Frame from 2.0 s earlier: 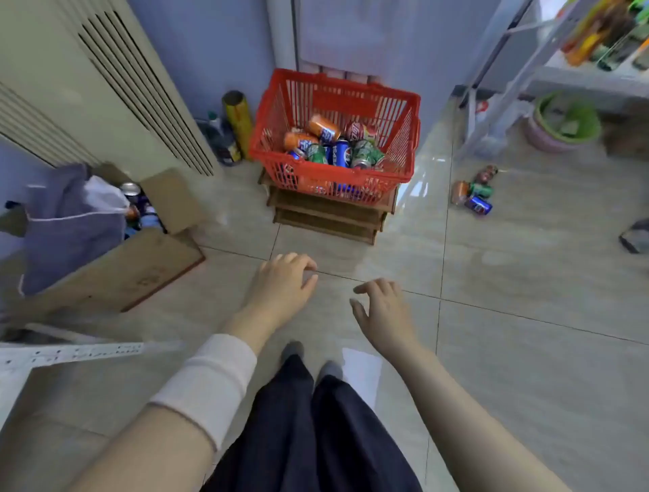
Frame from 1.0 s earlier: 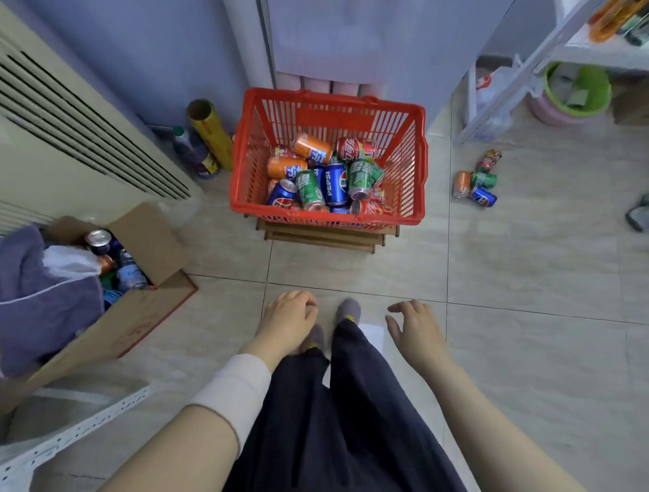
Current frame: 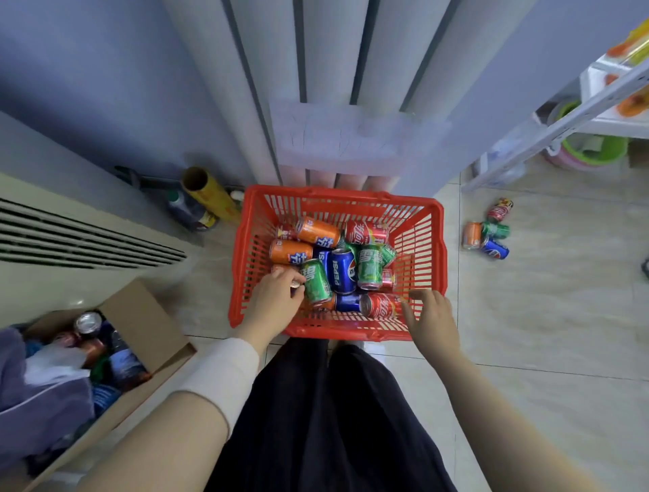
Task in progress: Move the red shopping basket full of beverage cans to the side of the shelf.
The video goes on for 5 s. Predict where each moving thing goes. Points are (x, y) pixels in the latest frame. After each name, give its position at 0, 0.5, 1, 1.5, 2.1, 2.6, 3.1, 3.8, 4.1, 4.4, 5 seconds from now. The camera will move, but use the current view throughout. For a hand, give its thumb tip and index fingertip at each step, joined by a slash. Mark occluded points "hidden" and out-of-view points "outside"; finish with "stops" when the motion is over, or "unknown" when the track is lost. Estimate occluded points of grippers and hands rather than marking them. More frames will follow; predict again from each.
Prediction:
red plastic shopping basket: (340, 264) (340, 264) (339, 264) (340, 271) (339, 278) (357, 315) (400, 339) (507, 357) (552, 356) (590, 343) outside
blue Pepsi can: (285, 289) (285, 289) (285, 289) (285, 286) (285, 291) (289, 319) (337, 332) (455, 331) (503, 318) (554, 315) outside
green Sprite can: (316, 282) (316, 282) (316, 282) (317, 280) (319, 284) (329, 318) (378, 341) (495, 353) (544, 342) (593, 337) outside
orange Fanta can: (317, 232) (317, 232) (317, 232) (318, 232) (320, 236) (342, 262) (400, 287) (527, 307) (581, 302) (621, 295) outside
red Coca-Cola can: (366, 233) (366, 233) (366, 233) (366, 233) (369, 237) (395, 276) (452, 312) (575, 347) (625, 348) outside outside
left hand: (301, 282)/(303, 277) (278, 249)/(275, 237) (259, 254)/(251, 240) (247, 233)/(251, 250) (248, 231)/(254, 255) (263, 241)/(265, 270) (337, 255)/(332, 273) (505, 252)/(479, 267) (579, 241)/(545, 253) (636, 235)/(600, 253) outside
right hand: (403, 303)/(411, 294) (422, 267)/(436, 261) (429, 265)/(453, 263) (440, 248)/(432, 266) (442, 249)/(433, 269) (483, 310)/(467, 331) (554, 379)/(524, 392) outside outside outside outside

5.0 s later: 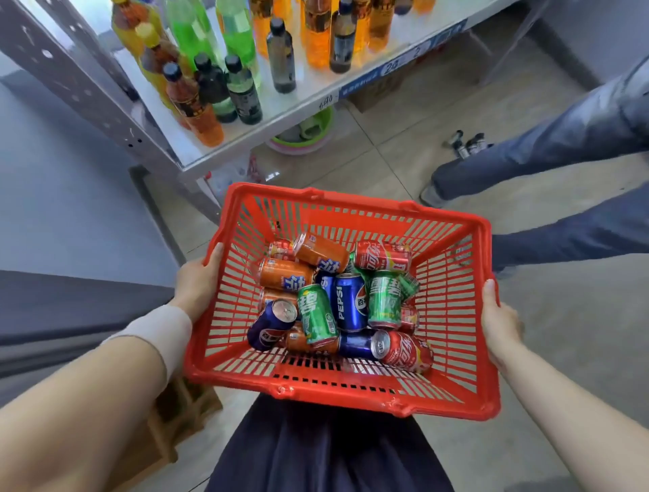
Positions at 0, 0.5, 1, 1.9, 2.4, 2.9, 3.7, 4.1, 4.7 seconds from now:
red plastic shopping basket: (349, 300) (383, 231) (392, 182) (371, 179) (348, 186) (347, 187) (351, 183) (355, 179) (355, 177)
blue Pepsi can: (272, 325) (330, 251) (343, 201) (348, 198) (330, 204) (328, 205) (337, 197) stops
green Sprite can: (317, 313) (369, 240) (375, 186) (363, 183) (343, 192) (340, 194) (348, 187) stops
orange Fanta can: (321, 253) (361, 190) (360, 144) (342, 162) (325, 175) (323, 177) (330, 170) stops
red Coca-Cola can: (382, 257) (415, 190) (409, 137) (370, 146) (348, 161) (346, 163) (353, 157) stops
left hand: (224, 240)/(231, 263) (276, 180)/(279, 205) (284, 146)/(292, 172) (299, 183)/(303, 199) (292, 189)/(297, 203) (291, 192)/(296, 204) (301, 187)/(306, 198) (302, 187)/(310, 195) (320, 190)/(308, 193)
right hand: (494, 277)/(474, 301) (516, 185)/(497, 216) (505, 116)/(495, 150) (424, 114)/(424, 137) (396, 136)/(396, 153) (391, 139)/(393, 155) (398, 131)/(398, 148) (399, 130)/(399, 145) (384, 151)/(398, 144)

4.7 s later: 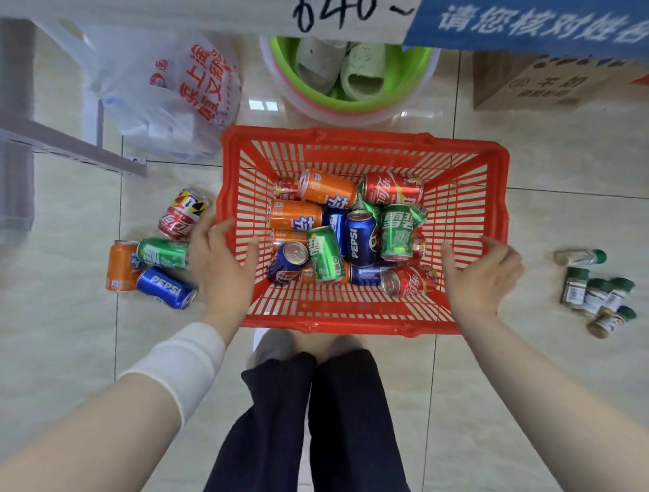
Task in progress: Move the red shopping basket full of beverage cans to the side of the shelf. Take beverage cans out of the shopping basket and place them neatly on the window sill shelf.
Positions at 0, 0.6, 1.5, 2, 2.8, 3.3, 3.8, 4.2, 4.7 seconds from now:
blue Pepsi can: (288, 263) (294, 258) (264, 313) hidden hidden hidden hidden hidden hidden
green Sprite can: (326, 255) (323, 254) (368, 314) hidden hidden hidden hidden hidden hidden
left hand: (251, 234)/(228, 219) (298, 284)/(284, 244) (295, 315)/(265, 269) unknown
right hand: (446, 242)/(486, 244) (312, 267)/(343, 244) (351, 319)/(365, 289) unknown

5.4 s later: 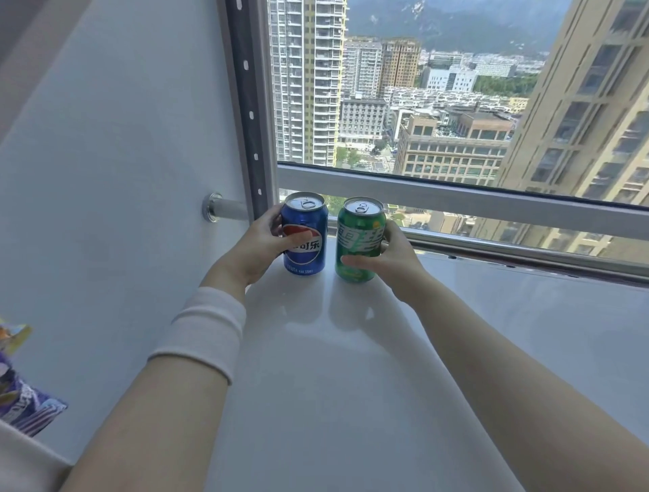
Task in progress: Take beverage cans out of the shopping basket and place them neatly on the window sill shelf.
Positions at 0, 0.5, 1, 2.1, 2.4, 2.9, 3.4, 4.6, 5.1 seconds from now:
green Sprite can: (360, 239) (351, 237) (348, 237) (348, 235) (348, 234) stops
left hand: (319, 238)/(310, 209) (313, 240)/(305, 207) (318, 247)/(305, 209) (309, 247)/(299, 212) (313, 254)/(284, 206) (337, 366)/(301, 313) outside outside outside
right hand: (341, 260)/(362, 227) (338, 258)/(355, 223) (333, 260)/(355, 221) (333, 262)/(353, 229) (338, 264)/(376, 225) (421, 388)/(461, 319) outside outside outside

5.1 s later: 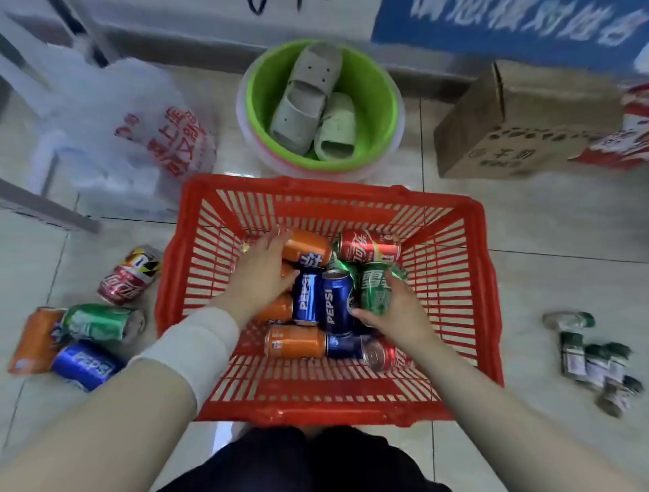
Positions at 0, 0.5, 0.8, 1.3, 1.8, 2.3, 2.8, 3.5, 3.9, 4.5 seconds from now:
orange Fanta can: (302, 249) (312, 248) (310, 247) (306, 246) (299, 225) hidden hidden hidden hidden hidden
red Coca-Cola can: (368, 248) (369, 247) (367, 245) (373, 246) (398, 246) hidden hidden hidden hidden hidden
left hand: (296, 272)/(288, 232) (293, 260)/(311, 220) (296, 267)/(309, 227) (305, 282)/(289, 242) (321, 273)/(290, 249) unknown
right hand: (349, 310)/(385, 272) (363, 261)/(394, 231) (362, 261)/(388, 231) (372, 259)/(396, 230) (385, 255)/(417, 254) unknown

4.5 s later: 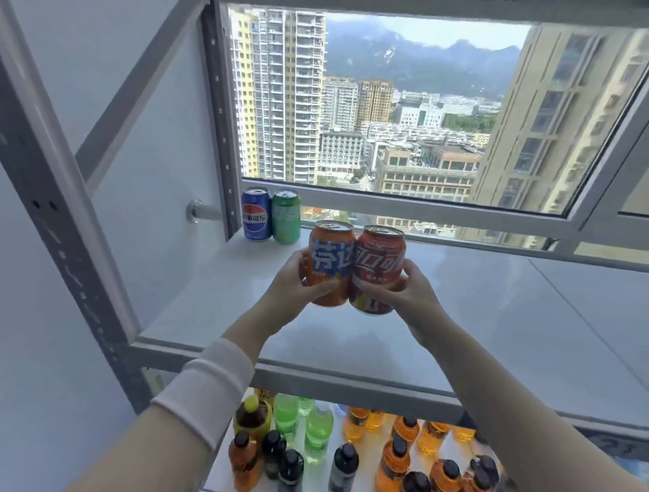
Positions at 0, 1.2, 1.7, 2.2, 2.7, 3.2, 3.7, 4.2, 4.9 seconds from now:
orange Fanta can: (331, 263) (321, 230) (319, 226) stops
red Coca-Cola can: (377, 269) (351, 232) (347, 228) (348, 228) (343, 221) (343, 222) (342, 222) (342, 222) (344, 228)
left hand: (336, 281)/(323, 252) (323, 243)/(310, 217) (327, 212)/(320, 181) (326, 212)/(326, 194) (321, 207)/(320, 193) (321, 207)/(322, 192) (321, 207)/(322, 192) (322, 208)/(322, 192) (356, 305)/(353, 258)
right hand: (358, 284)/(378, 261) (336, 245)/(355, 226) (342, 219)/(362, 196) (340, 215)/(357, 203) (336, 206)/(353, 195) (339, 210)/(349, 198) (340, 211)/(349, 197) (336, 211)/(353, 192) (374, 316)/(400, 265)

